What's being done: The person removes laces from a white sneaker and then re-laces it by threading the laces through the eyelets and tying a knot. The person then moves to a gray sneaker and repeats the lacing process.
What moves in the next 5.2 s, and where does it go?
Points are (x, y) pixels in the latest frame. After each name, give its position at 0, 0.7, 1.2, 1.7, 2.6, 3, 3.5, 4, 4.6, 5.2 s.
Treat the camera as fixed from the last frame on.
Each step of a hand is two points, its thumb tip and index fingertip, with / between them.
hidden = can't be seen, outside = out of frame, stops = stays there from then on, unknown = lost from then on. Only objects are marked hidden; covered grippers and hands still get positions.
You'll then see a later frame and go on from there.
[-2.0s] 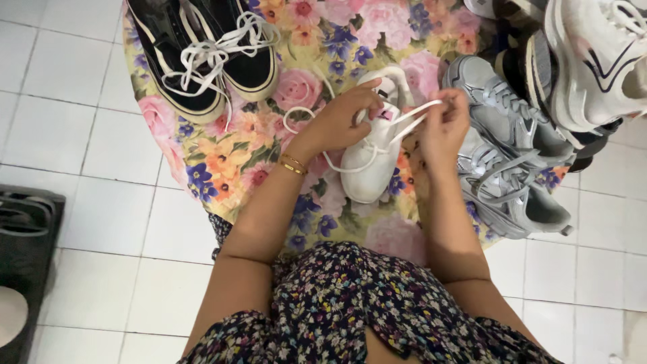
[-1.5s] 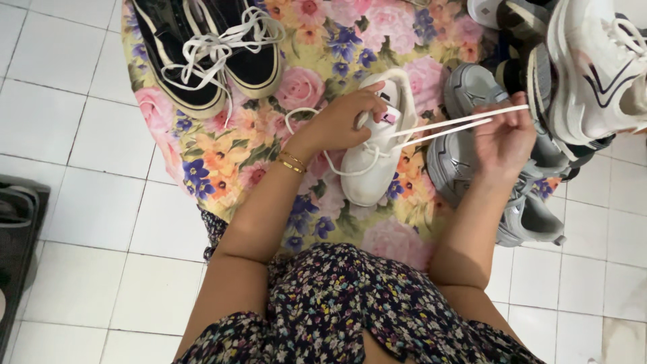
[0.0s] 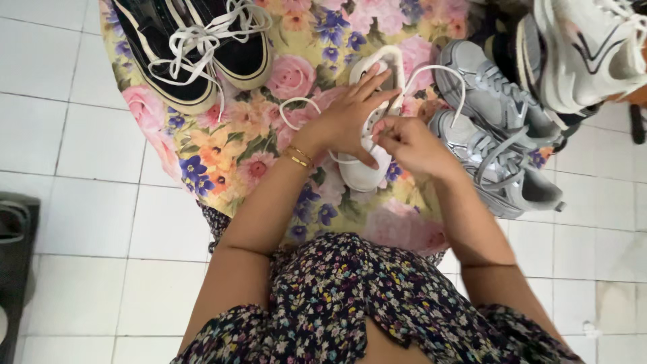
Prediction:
white sneaker: (372, 121) (373, 126) (375, 127) (382, 137) (382, 137) (382, 137) (382, 137) (372, 106) outside outside
white shoelace: (394, 106) (478, 82) (502, 65) (526, 48) (434, 111) (394, 121) (407, 103) (317, 35) outside outside
left hand: (370, 169)/(399, 93) (359, 173)/(389, 103) (361, 173)/(393, 102) (400, 91)/(383, 108) (425, 108)/(424, 101) (333, 116)/(332, 105) (409, 95)/(416, 111) outside outside outside
right hand: (378, 141)/(376, 142) (577, 39)/(590, 43) unknown

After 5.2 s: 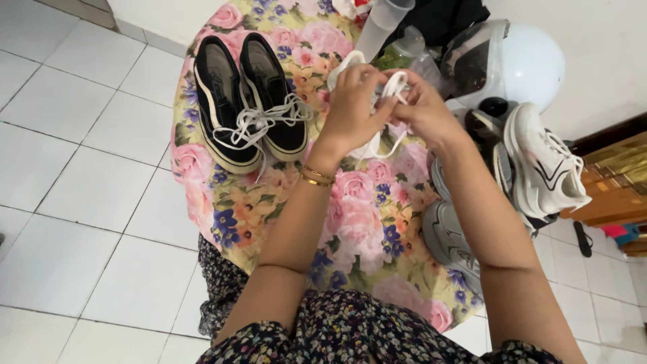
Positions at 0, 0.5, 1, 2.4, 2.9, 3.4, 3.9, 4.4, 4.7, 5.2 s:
white shoelace: (392, 96) (361, 88) (362, 89) (370, 105) stops
white sneaker: (544, 164) (544, 164) (544, 164) (438, 193) (366, 233) (376, 237) (382, 225) stops
white shoelace: (562, 150) (562, 150) (562, 150) hidden (360, 222) (369, 230) (376, 219) stops
left hand: (391, 99)/(381, 78) (341, 88)/(324, 73) (346, 97)/(333, 83) (392, 140)/(392, 139) (378, 194)/(379, 185) (385, 196)/(381, 189) (381, 207)/(387, 194) (382, 181)/(381, 178) (383, 201)/(382, 192) (379, 210)/(384, 201)
right hand: (386, 110)/(383, 71) (365, 91)/(370, 63) (368, 69)/(365, 61) (452, 210)/(476, 179) (392, 222)/(382, 207) (401, 219)/(391, 212) (412, 207)/(413, 198) (386, 207)/(389, 206) (400, 197)/(402, 196) (395, 227)/(398, 213)

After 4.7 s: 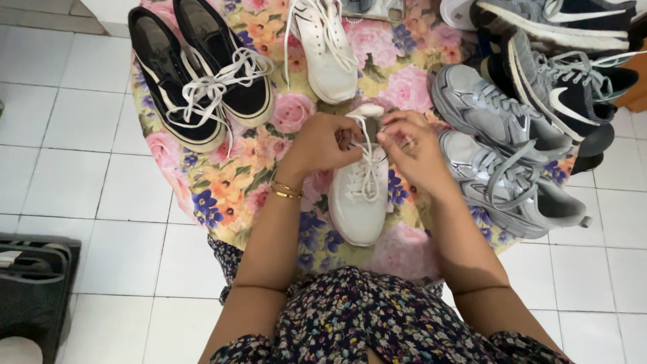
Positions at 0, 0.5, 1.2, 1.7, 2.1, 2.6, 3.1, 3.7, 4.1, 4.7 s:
white shoelace: (366, 162) (365, 165) (344, 142) (363, 163) (365, 158) (359, 160) (369, 165) (370, 171) (383, 181) (386, 186)
left hand: (358, 152)/(356, 141) (355, 164)/(359, 151) (270, 82)/(265, 72) (349, 159)/(348, 143) (366, 157)/(367, 145) (340, 146)/(342, 129) (368, 170)/(365, 154) (255, 124)/(246, 112) (372, 182)/(372, 163) (367, 188)/(367, 170)
right hand: (380, 141)/(383, 139) (377, 179)/(378, 162) (370, 178)/(379, 172) (372, 166)/(376, 156) (381, 155)/(382, 153) (375, 172)/(374, 156) (379, 174)/(382, 170) (503, 110)/(505, 95) (393, 161)/(391, 144) (384, 161)/(388, 168)

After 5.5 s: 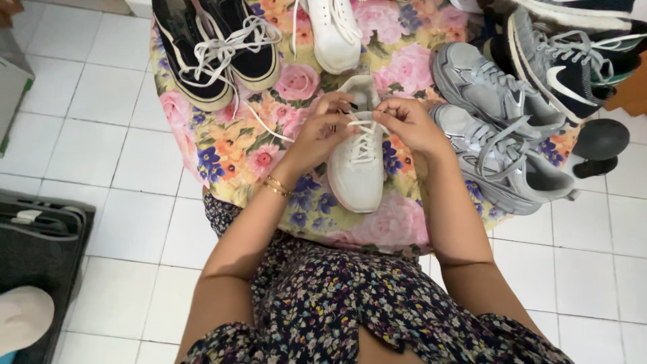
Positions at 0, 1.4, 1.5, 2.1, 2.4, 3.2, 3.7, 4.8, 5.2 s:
white sneaker: (357, 148) (356, 159) (354, 160) (349, 159) (351, 158) (347, 163) (348, 155) (341, 156) (349, 152)
white shoelace: (362, 131) (359, 141) (358, 142) (347, 142) (325, 138) (336, 146) (336, 146) (336, 146) (332, 137)
left hand: (358, 138)/(357, 131) (344, 134)/(337, 131) (359, 144)/(353, 132) (322, 111)/(321, 111) (264, 123)/(266, 123) (272, 183)/(264, 182) (277, 179)/(267, 173) (289, 176)/(281, 160) (299, 149)/(294, 137)
right hand: (375, 118)/(375, 123) (371, 133)/(375, 140) (371, 132)/(376, 141) (374, 134)/(372, 139) (373, 135)/(371, 137) (369, 137)/(370, 142) (371, 131)/(371, 134) (377, 137)/(371, 138) (376, 131)/(374, 128)

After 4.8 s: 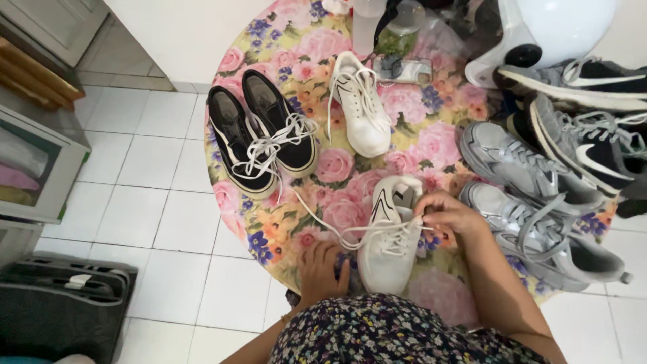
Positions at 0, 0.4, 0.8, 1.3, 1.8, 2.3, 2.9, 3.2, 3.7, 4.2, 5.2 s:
white sneaker: (362, 105) (362, 105) (362, 105) (362, 105) (362, 105) (362, 105) (366, 106) (361, 103) (363, 89) stops
white sneaker: (390, 237) (398, 233) (405, 241) (415, 235) (417, 245) (416, 209) (416, 211) (417, 222) (417, 218) (415, 222) (403, 218)
white shoelace: (384, 233) (386, 227) (409, 229) (400, 237) (411, 235) (415, 200) (409, 206) (409, 209) (412, 209) (411, 213) (407, 207)
left hand: (347, 265)/(338, 249) (360, 245)/(354, 234) (408, 234)/(408, 228) (375, 243)/(369, 225) (407, 233)/(410, 219) (409, 201)/(415, 192) (393, 161)/(399, 146) (380, 154)/(384, 139) (406, 183)/(409, 161) (410, 212)/(409, 195) (411, 190)/(408, 164)
right hand: (426, 221)/(419, 220) (424, 215)/(422, 211) (425, 218)/(423, 215) (427, 214)/(432, 212) (417, 236)/(417, 227) (433, 196)/(434, 193) (433, 206)/(432, 199) (431, 204)/(429, 200) (422, 198)/(425, 193) (420, 202)/(420, 193) (420, 209)/(419, 196)

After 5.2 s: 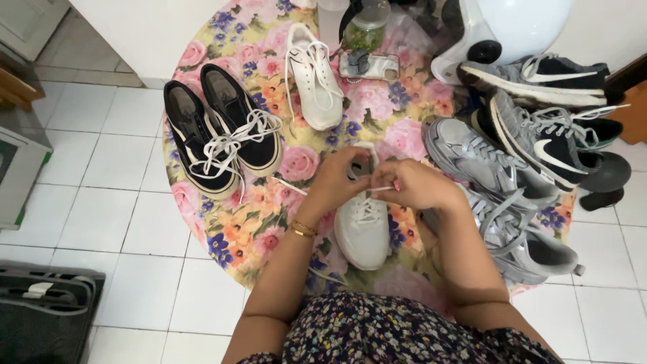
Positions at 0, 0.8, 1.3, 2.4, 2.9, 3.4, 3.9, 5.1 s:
white sneaker: (361, 210) (372, 209) (372, 206) (371, 216) (371, 206) (371, 208) (372, 209) (373, 193)
white shoelace: (368, 199) (373, 197) (381, 178) (390, 172) (393, 162) (380, 182) (391, 173) (377, 179)
left hand: (369, 182)/(366, 155) (363, 174)/(365, 146) (366, 178)/(363, 144) (367, 186)/(366, 152) (368, 177)/(367, 179) (377, 171)/(374, 164) (367, 196)/(354, 188) (374, 187)/(371, 183)
right hand: (377, 201)/(376, 187) (374, 191)/(371, 186) (393, 159)/(390, 151) (411, 147)/(407, 138) (409, 143)/(407, 122) (376, 178)/(368, 175) (412, 133)/(405, 137) (381, 174)/(387, 165)

